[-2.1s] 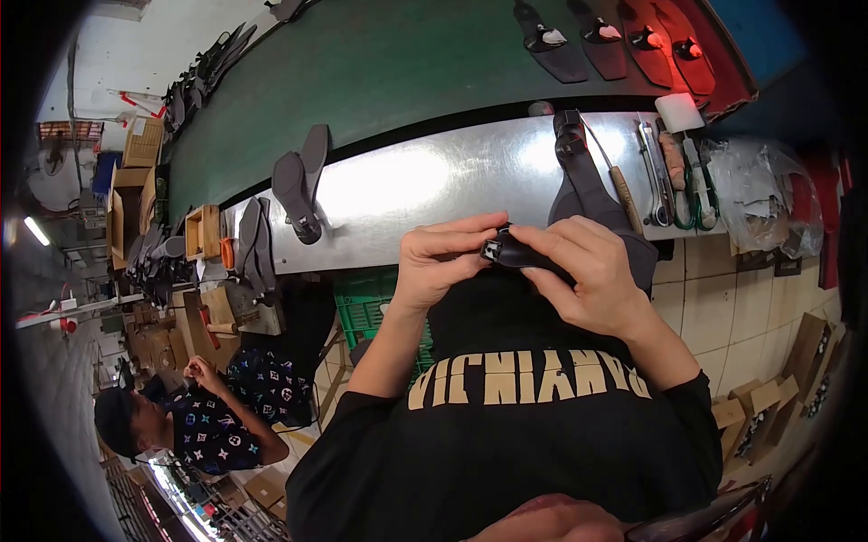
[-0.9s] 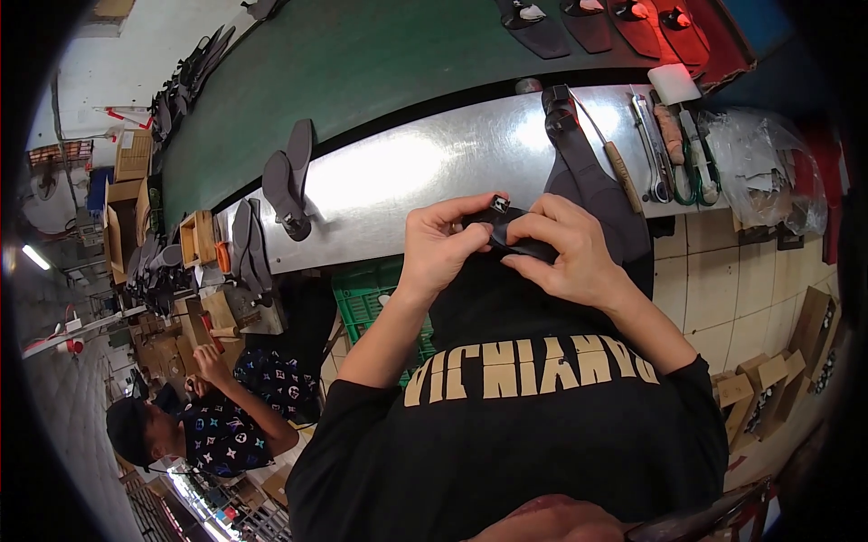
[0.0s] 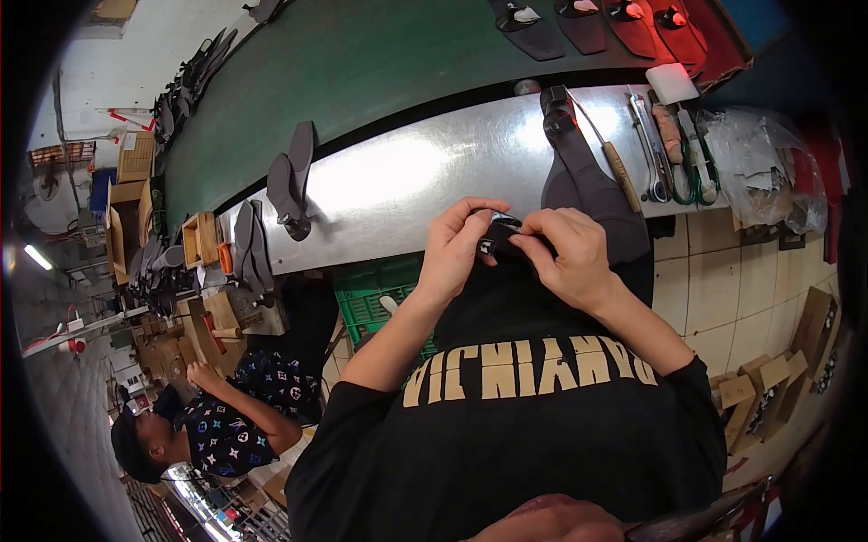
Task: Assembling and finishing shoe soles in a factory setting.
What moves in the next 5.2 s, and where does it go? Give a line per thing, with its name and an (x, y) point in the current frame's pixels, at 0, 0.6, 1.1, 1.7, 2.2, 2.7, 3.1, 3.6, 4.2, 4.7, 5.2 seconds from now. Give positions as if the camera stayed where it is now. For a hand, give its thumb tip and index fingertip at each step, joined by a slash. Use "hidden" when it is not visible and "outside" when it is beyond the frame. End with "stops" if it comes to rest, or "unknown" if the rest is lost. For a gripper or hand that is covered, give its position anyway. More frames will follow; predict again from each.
black heeled shoe sole: (505, 241) (504, 256) (481, 154) (505, 144) (518, 159) (523, 177) (515, 155) (442, 155) (319, 177) stops
black heeled shoe sole: (528, 27) (528, 27) (528, 27) (528, 27) (528, 27) (528, 27) (528, 27) (528, 27) (528, 27) (528, 27) outside
wooden-handled awl: (609, 153) (609, 153) (609, 153) (502, 247) (512, 210) (496, 247) (479, 258) (485, 252) (599, 153) (608, 124) (617, 145)
left hand: (485, 212)/(504, 206) (495, 236)/(505, 232) (418, 200)/(424, 184) (453, 191)/(465, 197) (436, 187)/(465, 199) (385, 208)/(460, 210) (381, 188)/(436, 199) (407, 182)/(450, 205) (311, 204)/(299, 207) (479, 30)/(457, 19) (492, 7)/outside
right hand: (521, 238)/(534, 233) (519, 244)/(532, 239) (610, 147)/(615, 118) (514, 247)/(499, 208) (514, 237)/(501, 207) (508, 250)/(489, 237) (501, 263)/(491, 255) (501, 260)/(499, 257) (607, 171)/(601, 150) (610, 140)/(609, 115) (618, 151)/(621, 122)

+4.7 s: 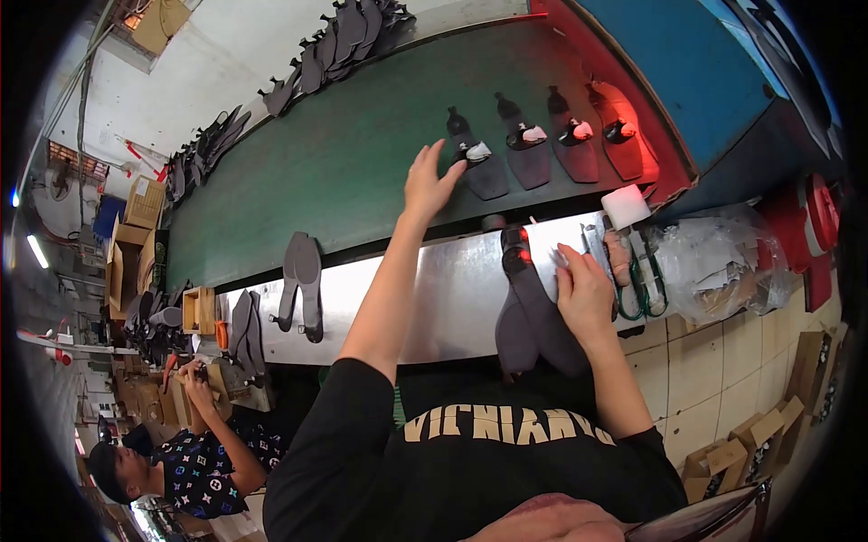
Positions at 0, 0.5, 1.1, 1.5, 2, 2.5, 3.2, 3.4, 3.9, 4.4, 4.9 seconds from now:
black heeled shoe sole: (477, 160) (465, 140) (483, 333) (472, 347) (476, 351) (476, 352) (473, 359) (471, 358) (476, 353) (474, 355) (469, 353)
wooden-handled awl: (560, 259) (561, 283) (561, 292) stops
left hand: (457, 164)/(440, 151) (466, 148)/(456, 137) (436, 335)/(439, 309) (424, 344)/(425, 315) (429, 348)/(431, 318) (432, 349)/(434, 321) (432, 355)/(438, 335) (429, 357)/(439, 338) (437, 351)/(449, 326) (446, 351)/(456, 322) (444, 347)/(455, 321)
right hand: (563, 271)/(564, 248) (564, 286)/(567, 261) (491, 362)/(514, 339) (483, 374)/(478, 334) (484, 374)/(477, 340) (485, 374)/(477, 340) (479, 375)/(470, 344) (477, 376)/(467, 348) (475, 370)/(470, 338) (479, 370)/(473, 358) (470, 372)/(470, 361)

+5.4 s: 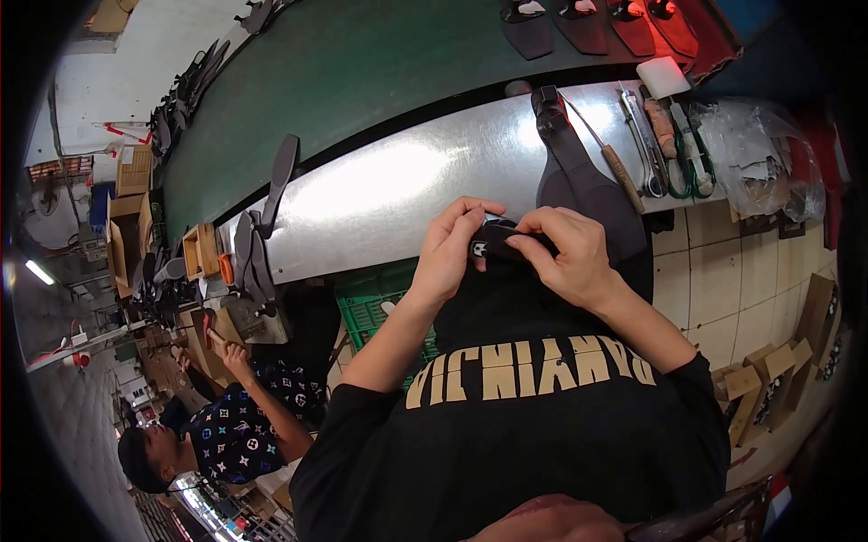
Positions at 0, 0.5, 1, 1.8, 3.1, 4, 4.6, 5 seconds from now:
black heeled shoe sole: (499, 241) (504, 255) (537, 274) (486, 147) (513, 203) (409, 158) (361, 129) (301, 190)
wooden-handled awl: (608, 154) (608, 154) (608, 154) (508, 233) (495, 236) (488, 241) (511, 231) (612, 129)
left hand: (479, 210)/(499, 210) (496, 229)/(504, 230) (494, 239)/(501, 237) (435, 184)/(453, 187) (370, 228)/(460, 212) (406, 181)/(455, 204) (354, 180)/(364, 177) (359, 131)/(329, 116)
right hand: (519, 240)/(527, 230) (522, 243)/(536, 241) (522, 252)/(521, 249) (529, 231)/(506, 193) (505, 246)/(493, 231) (497, 251)/(502, 250) (519, 240)/(523, 242) (614, 144)/(610, 122)

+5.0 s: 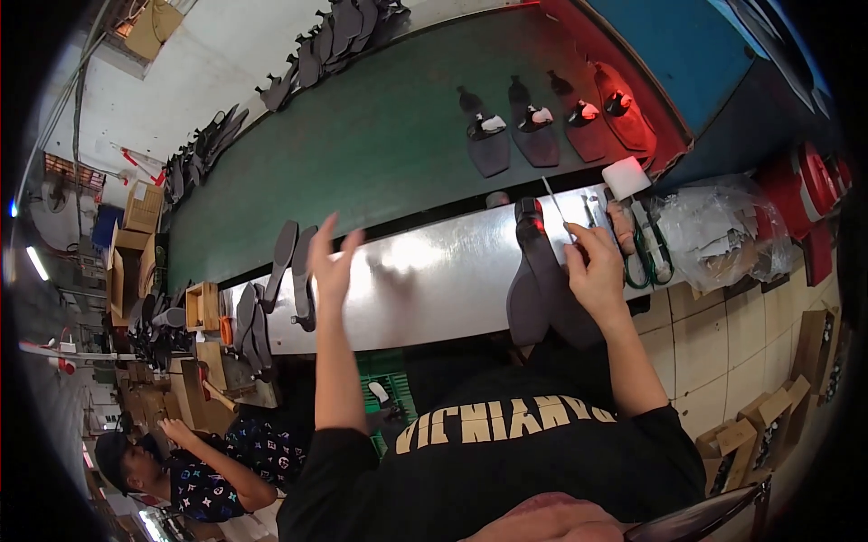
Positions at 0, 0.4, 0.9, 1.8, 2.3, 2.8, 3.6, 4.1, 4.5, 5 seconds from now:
black heeled shoe sole: (486, 137) (481, 136) (504, 137) (481, 329) (482, 330) (481, 337) (484, 331) (481, 329) (482, 327) (475, 339)
wooden-handled awl: (571, 234) (558, 243) (571, 253) stops
left hand: (356, 235)/(331, 216) (482, 132)/(466, 116) (483, 158)/(479, 140) (440, 320)/(441, 291) (444, 326)/(446, 296) (448, 335)/(450, 309) (454, 328)/(467, 295) (458, 330)/(466, 295) (460, 322)/(469, 291) (445, 311)/(467, 289)
right hand: (572, 248)/(569, 228) (562, 254)/(560, 221) (582, 250)/(579, 228) (495, 346)/(484, 312) (496, 348)/(484, 314) (495, 349)/(476, 317) (495, 337)/(489, 328) (494, 345)/(487, 333) (488, 347)/(489, 332) (480, 344)/(482, 324)

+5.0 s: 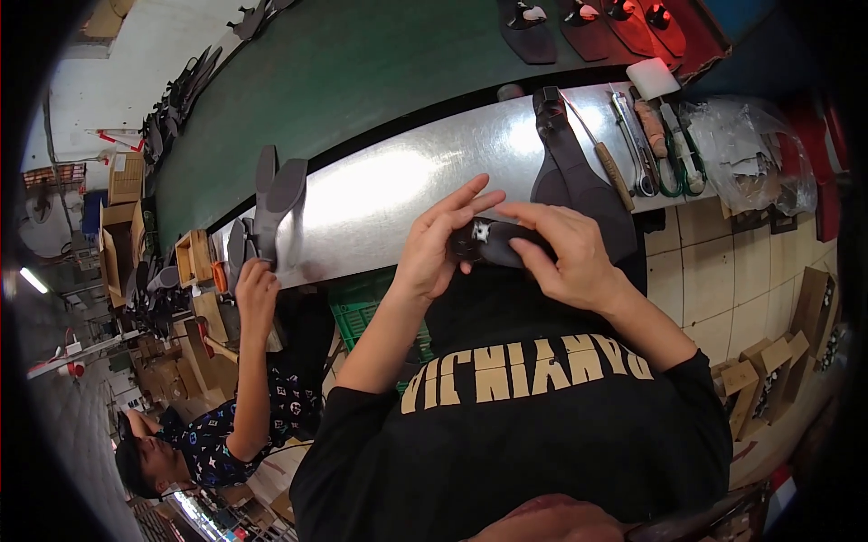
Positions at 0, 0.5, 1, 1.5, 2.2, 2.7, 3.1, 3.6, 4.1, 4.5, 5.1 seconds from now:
black heeled shoe sole: (505, 244) (500, 245) (505, 256) (412, 142) (499, 140) (506, 164) (535, 189) (496, 192) (456, 119) (432, 145) (302, 224)
wooden-handled awl: (602, 153) (602, 153) (602, 153) (602, 153) (494, 231) (521, 219) (506, 264) (489, 248) (512, 232) (490, 245) (517, 229)
left hand: (464, 212)/(487, 188) (480, 212)/(500, 218) (490, 232)/(499, 230) (379, 200)/(394, 184) (449, 182)/(464, 187) (423, 181)/(475, 204) (403, 208)/(474, 221) (371, 223)/(444, 225) (404, 182)/(456, 188) (410, 184)/(452, 187) (276, 266)/(278, 261)
right hand: (511, 250)/(513, 223) (517, 237)/(529, 235) (518, 243)/(526, 236) (606, 129)/(604, 109) (505, 238)/(491, 194) (530, 229)/(506, 219) (516, 272)/(503, 234) (504, 253)/(489, 246) (524, 240)/(517, 238) (505, 250)/(502, 248) (528, 232)/(526, 238)

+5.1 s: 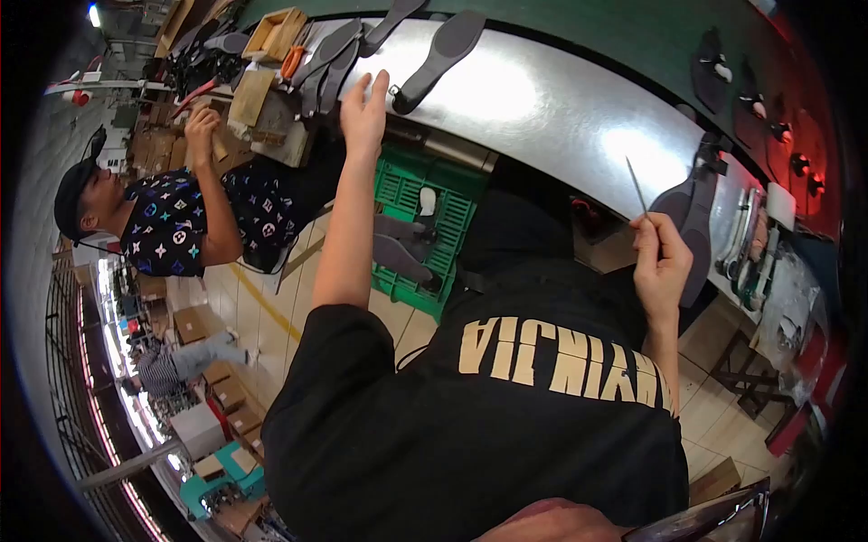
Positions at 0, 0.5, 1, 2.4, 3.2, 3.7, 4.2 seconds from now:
wooden-handled awl: (646, 213) (616, 207) (627, 205) (773, 223) (701, 216) (661, 202) (646, 206)
black heeled shoe sole: (401, 262) (401, 262) (360, 255) (745, 234) (689, 199) (635, 192) (675, 229)
black heeled shoe sole: (400, 230) (400, 230) (390, 230) (706, 183) (711, 157) stops
left hand: (378, 77)/(378, 77) (398, 267)/(407, 213) (409, 255)/(402, 239) (688, 194)/(685, 189) (661, 143)/(677, 124) (626, 135)/(652, 161) (635, 141)/(650, 184)
right hand: (647, 223)/(640, 226) (618, 213)/(611, 216) (622, 208)/(614, 214) (751, 218)/(754, 221) (678, 201)/(682, 203) (664, 213)/(662, 206) (652, 219)/(660, 171)

